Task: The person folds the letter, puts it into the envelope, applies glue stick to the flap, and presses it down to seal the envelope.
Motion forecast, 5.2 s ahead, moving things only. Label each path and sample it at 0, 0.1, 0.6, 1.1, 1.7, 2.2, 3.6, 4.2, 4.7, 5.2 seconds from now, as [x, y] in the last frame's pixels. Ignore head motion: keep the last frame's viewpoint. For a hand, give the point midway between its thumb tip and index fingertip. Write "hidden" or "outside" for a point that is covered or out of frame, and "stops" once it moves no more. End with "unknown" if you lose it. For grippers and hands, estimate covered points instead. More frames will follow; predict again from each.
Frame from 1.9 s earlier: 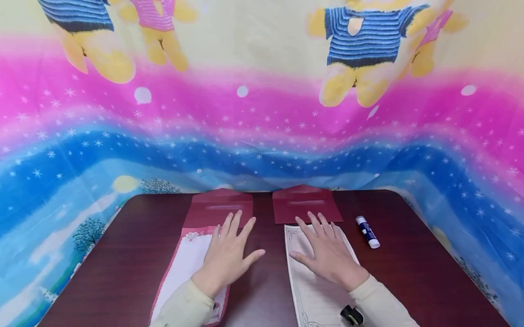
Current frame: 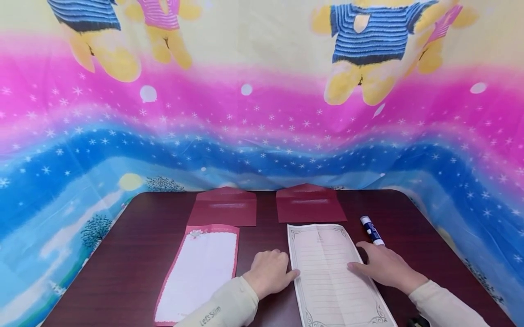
cream letter paper with ornate border: [329, 271] [330, 271] [332, 272] [335, 269] [325, 262] [315, 256] [322, 268] [316, 277] [312, 284] [302, 266]
left hand: [293, 275] [294, 276] [300, 270] [306, 258] [297, 256] [288, 250] [284, 249] [285, 256] [302, 270] [291, 255]
right hand: [356, 256] [356, 259] [359, 258] [357, 255] [351, 256] [346, 252] [344, 234] [332, 239] [320, 245] [325, 239]

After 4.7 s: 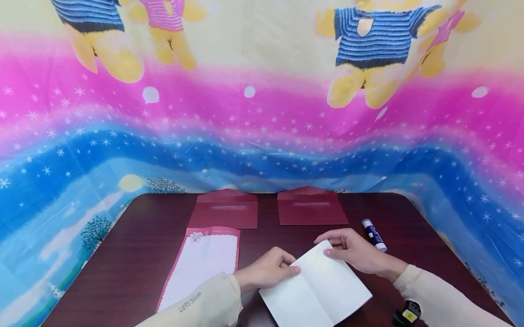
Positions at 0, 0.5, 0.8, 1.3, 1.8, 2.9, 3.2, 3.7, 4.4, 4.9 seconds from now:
cream letter paper with ornate border: [315, 288] [305, 270] [303, 264] [298, 254] [305, 262] [309, 279] [309, 281] [309, 286] [305, 258] [316, 248]
left hand: [305, 273] [293, 258] [287, 254] [280, 249] [286, 253] [294, 265] [293, 266] [300, 275] [297, 256] [289, 236]
right hand: [323, 248] [328, 242] [329, 241] [320, 251] [322, 249] [320, 249] [318, 252] [312, 247] [313, 253] [324, 243]

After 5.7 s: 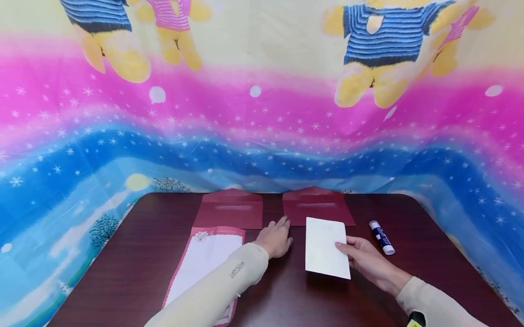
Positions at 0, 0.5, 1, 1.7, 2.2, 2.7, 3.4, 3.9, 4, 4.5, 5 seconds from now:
cream letter paper with ornate border: [327, 247] [326, 247] [328, 246] [327, 247] [327, 247] [329, 243] [330, 242] [332, 239] [334, 239] [339, 239] [339, 241]
dark red envelope: [318, 206] [313, 209] [306, 220] [302, 228] [300, 234] [303, 228] [302, 230] [303, 237] [304, 240] [307, 247] [308, 250]
left hand: [293, 231] [291, 237] [286, 244] [285, 235] [285, 232] [296, 231] [291, 229] [294, 235] stops
right hand: [335, 241] [335, 241] [337, 240] [336, 240] [335, 240] [338, 238] [340, 237] [342, 232] [342, 232] [347, 233] [347, 234]

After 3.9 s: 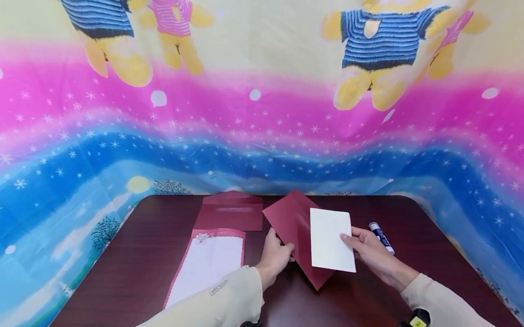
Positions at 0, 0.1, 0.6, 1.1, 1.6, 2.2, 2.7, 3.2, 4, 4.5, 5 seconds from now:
cream letter paper with ornate border: [332, 240] [333, 240] [338, 240] [338, 242] [337, 243] [332, 242] [332, 245] [326, 246] [324, 247] stops
dark red envelope: [302, 238] [303, 241] [307, 248] [308, 251] [311, 251] [311, 250] [311, 251] [307, 254] [311, 249] stops
right hand: [341, 233] [342, 233] [347, 234] [347, 235] [341, 238] [338, 238] [336, 238] [332, 240] [326, 243] stops

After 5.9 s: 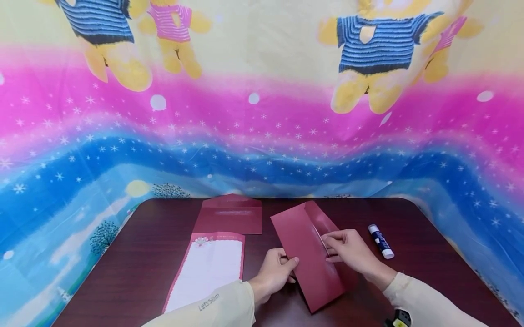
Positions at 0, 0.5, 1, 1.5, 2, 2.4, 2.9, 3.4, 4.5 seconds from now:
dark red envelope: [313, 254] [308, 251] [299, 242] [297, 232] [299, 233] [307, 235] [308, 242] [308, 252] [311, 267]
left hand: [303, 262] [297, 254] [297, 254] [299, 249] [300, 250] [273, 232] [274, 248] [272, 254] [273, 271]
right hand: [326, 239] [328, 236] [332, 248] [340, 254] [335, 251] [342, 246] [347, 247] [347, 255] [350, 271]

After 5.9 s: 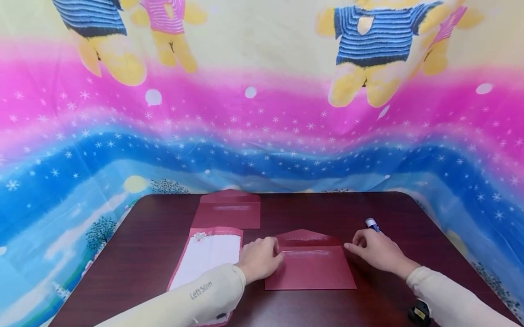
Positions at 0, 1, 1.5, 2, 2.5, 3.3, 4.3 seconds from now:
blue and white glue stick: [374, 227] [377, 233] [376, 231] [363, 228] [348, 230] [316, 251] [307, 267]
left hand: [283, 257] [308, 278] [312, 286] [309, 285] [300, 272] [295, 247] [300, 274]
right hand: [352, 250] [383, 237] [382, 239] [368, 234] [353, 235] [319, 255] [300, 275]

